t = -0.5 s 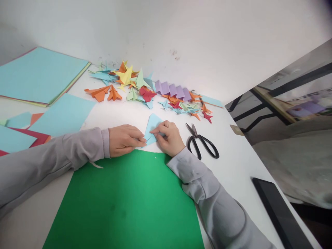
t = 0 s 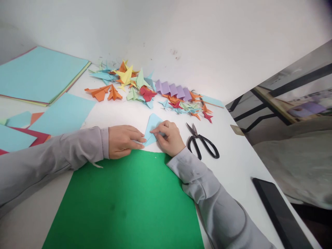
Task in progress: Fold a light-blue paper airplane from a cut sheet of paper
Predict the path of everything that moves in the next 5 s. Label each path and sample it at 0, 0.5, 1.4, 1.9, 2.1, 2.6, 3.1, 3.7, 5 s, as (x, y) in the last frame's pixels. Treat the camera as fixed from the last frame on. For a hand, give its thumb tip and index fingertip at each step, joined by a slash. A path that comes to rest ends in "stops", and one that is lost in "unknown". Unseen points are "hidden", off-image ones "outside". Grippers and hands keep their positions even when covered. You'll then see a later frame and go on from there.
left hand: (131, 150)/(144, 151) (134, 151)/(142, 154) (130, 150)/(144, 152) (139, 149)/(151, 146) (141, 152)/(150, 148) (143, 151)/(151, 148) (143, 150)/(154, 147) (142, 151)/(153, 149) (143, 155)/(153, 148)
right hand: (155, 133)/(150, 133) (155, 133)/(150, 133) (156, 133)/(150, 132) (155, 132)/(151, 131) (158, 129)/(152, 129) (156, 133)/(152, 128) (156, 133)/(152, 128) (153, 136)/(152, 127) (156, 144)/(153, 140)

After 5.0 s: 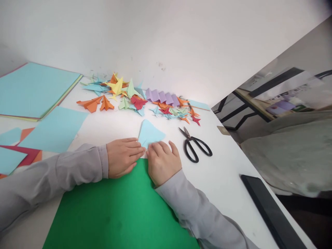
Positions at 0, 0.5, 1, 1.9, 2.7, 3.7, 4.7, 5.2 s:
light-blue folded paper airplane: (149, 135) (149, 135) (148, 136) (146, 138) (143, 139) (138, 178) (139, 181) (137, 182)
left hand: (137, 163)/(146, 156) (138, 164)/(146, 156) (136, 168)/(143, 160) (131, 157)/(131, 153) (134, 139)/(129, 133) (136, 141)/(138, 142) (138, 144)/(136, 145) (138, 144)/(136, 146)
right hand: (149, 151)/(147, 147) (148, 154)/(145, 148) (148, 152)/(146, 151) (144, 149)/(138, 142) (138, 146)/(138, 147) (133, 153)/(134, 159) (133, 154)/(134, 158) (133, 153)/(135, 161)

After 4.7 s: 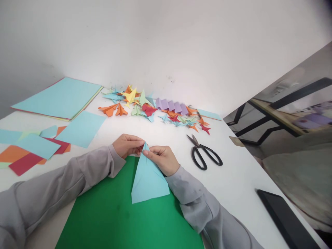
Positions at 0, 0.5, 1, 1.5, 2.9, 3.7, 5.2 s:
light-blue folded paper airplane: (147, 177) (146, 177) (143, 178) (142, 178) (141, 173) (142, 178) (159, 151)
left hand: (148, 143)/(146, 145) (148, 143)/(146, 146) (148, 143)/(145, 148) (145, 144)/(144, 150) (147, 140)/(145, 147) (149, 146)/(147, 149) (150, 148)/(141, 154)
right hand: (143, 152)/(143, 157) (143, 151)/(145, 159) (143, 151)/(147, 161) (142, 152)/(147, 160) (144, 149)/(144, 155) (141, 153)/(144, 158) (164, 134)/(165, 140)

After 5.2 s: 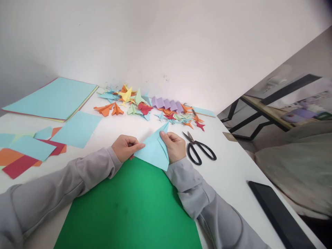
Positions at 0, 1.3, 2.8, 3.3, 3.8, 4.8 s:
light-blue folded paper airplane: (155, 149) (131, 166) (131, 156) (137, 157) (134, 168) (150, 160)
left hand: (147, 146)/(137, 152) (134, 125)/(132, 139) (140, 122)/(137, 130) (144, 127)/(142, 138) (148, 139)/(145, 145) (146, 145)/(137, 149)
right hand: (160, 132)/(161, 138) (136, 164)/(157, 167) (132, 139)/(143, 150) (142, 131)/(145, 145) (141, 132)/(145, 144) (155, 123)/(158, 137)

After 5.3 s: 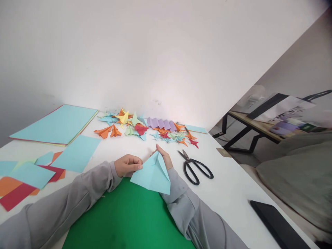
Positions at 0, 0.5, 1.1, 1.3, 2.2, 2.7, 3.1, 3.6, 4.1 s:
light-blue folded paper airplane: (153, 174) (151, 177) (151, 173) (140, 188) (134, 188) (137, 183) (136, 186) (134, 183) (137, 176)
left hand: (144, 166)/(135, 171) (145, 166)/(134, 172) (144, 162)/(130, 170) (145, 161)/(140, 168) (147, 164)/(140, 164) (144, 160)/(137, 158) (139, 151)/(133, 158) (139, 150)/(134, 158) (140, 160)/(136, 160)
right hand: (156, 143)/(159, 156) (155, 143)/(157, 158) (156, 142)/(158, 158) (148, 147)/(152, 162) (140, 154)/(145, 164) (136, 163)/(142, 162) (132, 166)/(140, 164) (133, 168)/(140, 163) (137, 163)/(144, 162)

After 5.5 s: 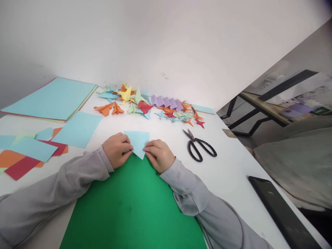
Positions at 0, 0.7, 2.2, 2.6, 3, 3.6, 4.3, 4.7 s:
left hand: (132, 151)/(134, 151) (133, 142)/(131, 147) (132, 145)/(128, 149) (131, 145)/(128, 149) (132, 145)/(128, 149) (132, 145)/(128, 149) (133, 145)/(134, 142) (134, 146)/(139, 144)
right hand: (145, 152)/(142, 152) (142, 143)/(145, 148) (140, 144)/(146, 150) (140, 144)/(147, 150) (141, 144)/(148, 151) (141, 145)/(148, 149) (141, 145)/(147, 147) (147, 141)/(148, 145)

